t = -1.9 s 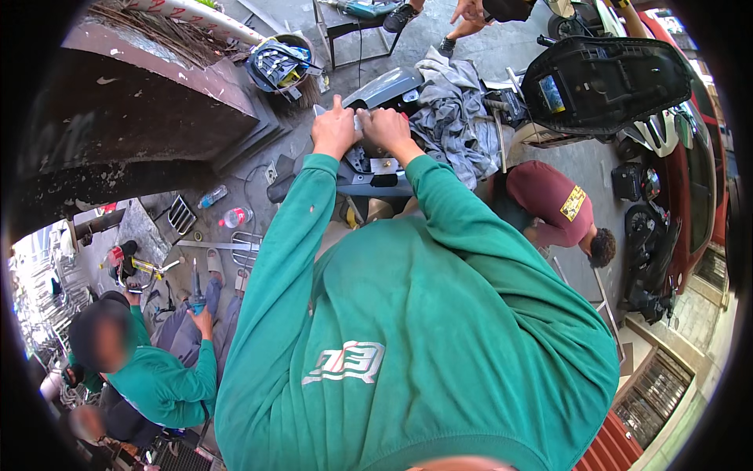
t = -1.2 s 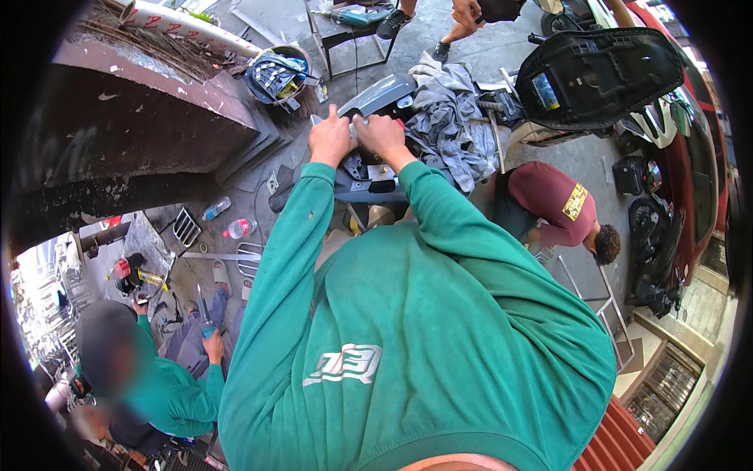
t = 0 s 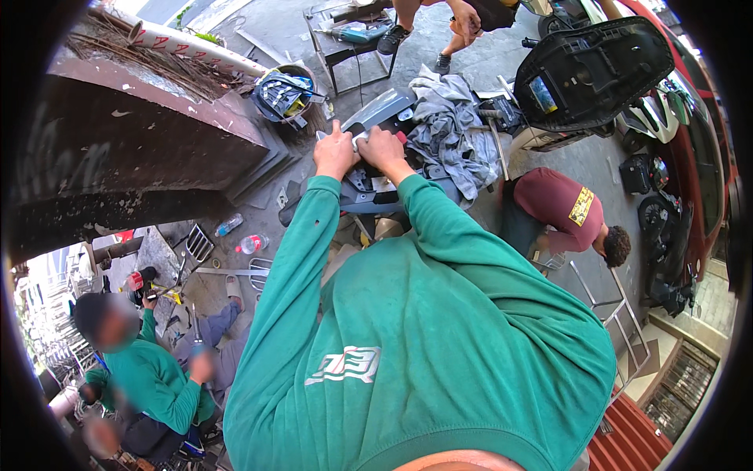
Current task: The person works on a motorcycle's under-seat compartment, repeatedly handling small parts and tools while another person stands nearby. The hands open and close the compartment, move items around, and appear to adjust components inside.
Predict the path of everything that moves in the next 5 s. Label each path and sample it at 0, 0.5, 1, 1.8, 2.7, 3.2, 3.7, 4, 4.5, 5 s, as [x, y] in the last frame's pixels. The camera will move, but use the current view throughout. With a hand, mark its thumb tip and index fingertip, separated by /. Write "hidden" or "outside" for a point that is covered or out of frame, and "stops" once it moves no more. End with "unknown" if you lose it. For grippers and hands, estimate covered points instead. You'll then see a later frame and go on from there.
flat silver metal bracket: [358, 140] [357, 140] [361, 127] [363, 126] [364, 140] [359, 144] stops
right hand: [362, 138]/[374, 144] [362, 136]/[371, 143] [364, 135]/[375, 135] [380, 131]/[389, 126] [379, 130]/[388, 130] [372, 132]/[381, 134] [371, 136]/[381, 137] [371, 134]/[376, 132] [369, 137]/[375, 135] [363, 137]/[371, 132]

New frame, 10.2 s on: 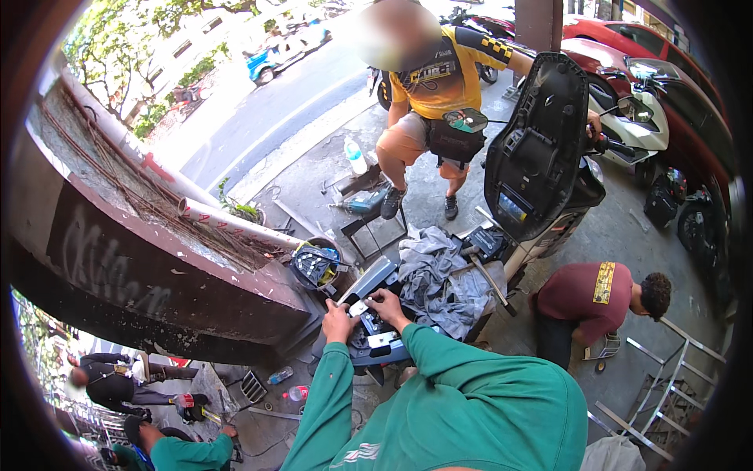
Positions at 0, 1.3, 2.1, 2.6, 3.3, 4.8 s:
black and yellow tape measure: hidden hidden [384, 298] [407, 345] [425, 357] [422, 350]
left hand: [358, 319]/[348, 308] [358, 320]/[349, 305] [357, 319]/[347, 308] [350, 310]/[336, 301] [363, 299]/[364, 293] [362, 309]/[356, 304]
right hand: [366, 301]/[372, 296] [368, 299]/[373, 295] [378, 295]/[378, 291] [398, 341]/[394, 338] [419, 355]/[409, 352] [416, 334]/[412, 344]

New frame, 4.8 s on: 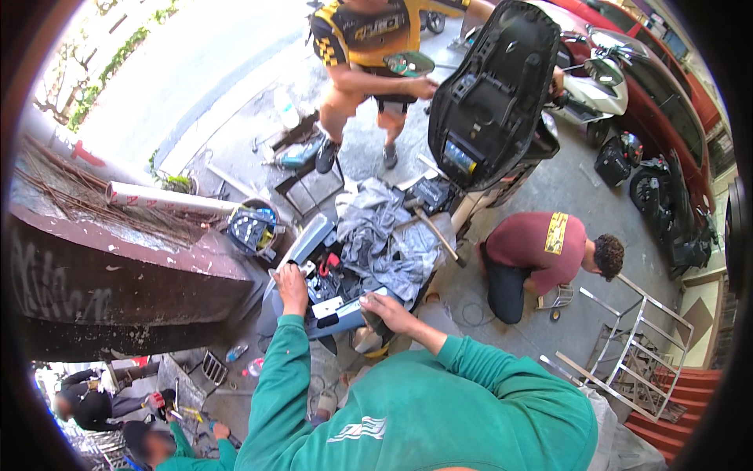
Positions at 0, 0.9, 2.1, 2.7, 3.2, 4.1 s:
left hand: [304, 274]/[296, 270] [330, 301]/[321, 301] [329, 301]/[325, 293] [327, 306]/[320, 291] [326, 310]/[315, 290] [325, 311]/[311, 290]
right hand: [363, 300]/[361, 310] [345, 290]/[341, 298] [334, 298]/[338, 285] [334, 292]/[333, 286] [330, 301]/[336, 289] [331, 301]/[336, 291]

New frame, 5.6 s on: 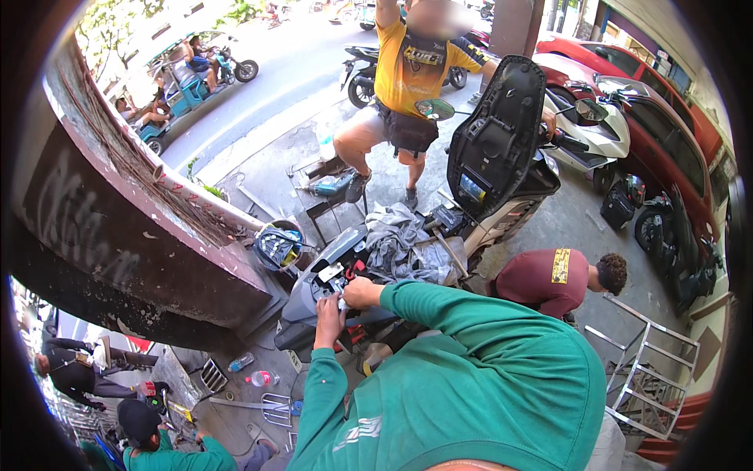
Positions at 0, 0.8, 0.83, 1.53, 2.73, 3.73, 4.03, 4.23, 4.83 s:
right hand: [352, 303]/[354, 300] [364, 296]/[367, 293] [363, 297]/[367, 294] [361, 300]/[368, 292] [358, 301]/[362, 296] [351, 305]/[355, 300] stops

